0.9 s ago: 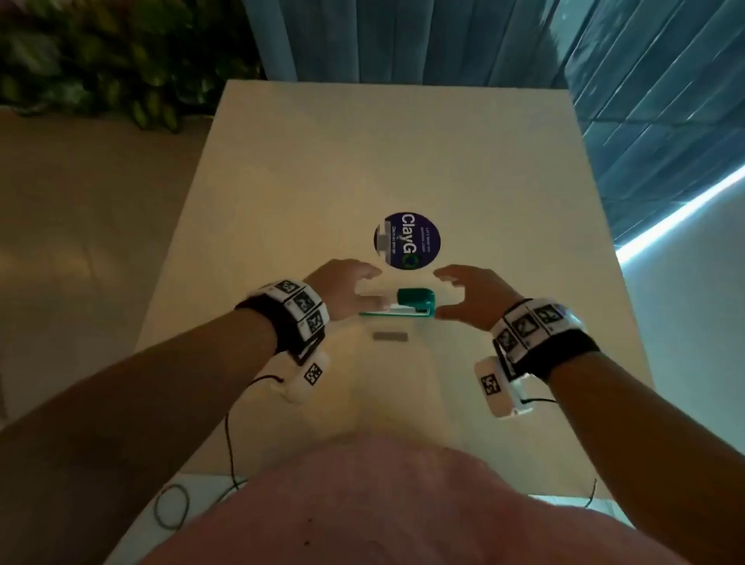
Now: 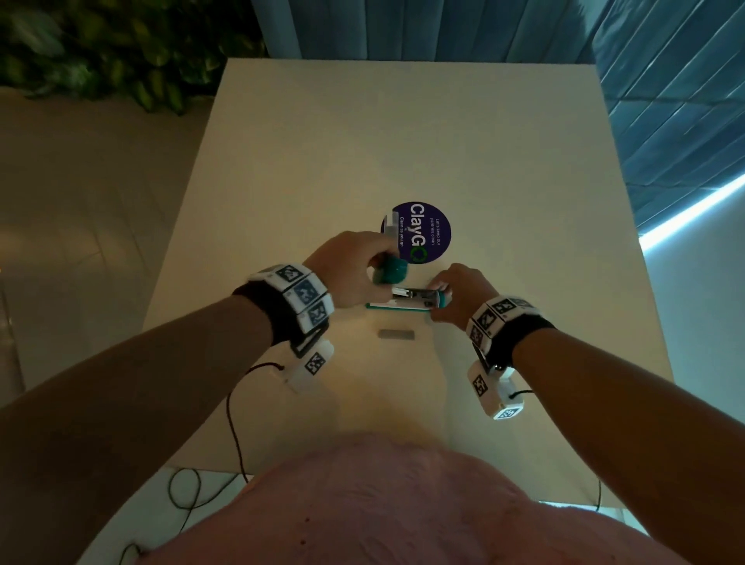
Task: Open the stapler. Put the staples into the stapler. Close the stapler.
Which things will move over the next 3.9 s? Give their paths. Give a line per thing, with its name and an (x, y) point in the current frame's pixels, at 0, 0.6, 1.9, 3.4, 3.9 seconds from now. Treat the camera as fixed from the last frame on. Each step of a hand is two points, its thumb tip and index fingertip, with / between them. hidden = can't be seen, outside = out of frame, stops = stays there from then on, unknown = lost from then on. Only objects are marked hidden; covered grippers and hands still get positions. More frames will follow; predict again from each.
teal and white stapler: (405, 291) (380, 295) (367, 294) (413, 291) (426, 294)
left hand: (391, 295)/(395, 266) (316, 304)/(314, 288) (315, 305)/(315, 287) (415, 297)/(417, 267) (426, 306)/(433, 278)
right hand: (429, 317)/(429, 290) (431, 315)/(429, 293) (408, 289)/(400, 288) (429, 313)/(427, 296) (427, 312)/(431, 295)

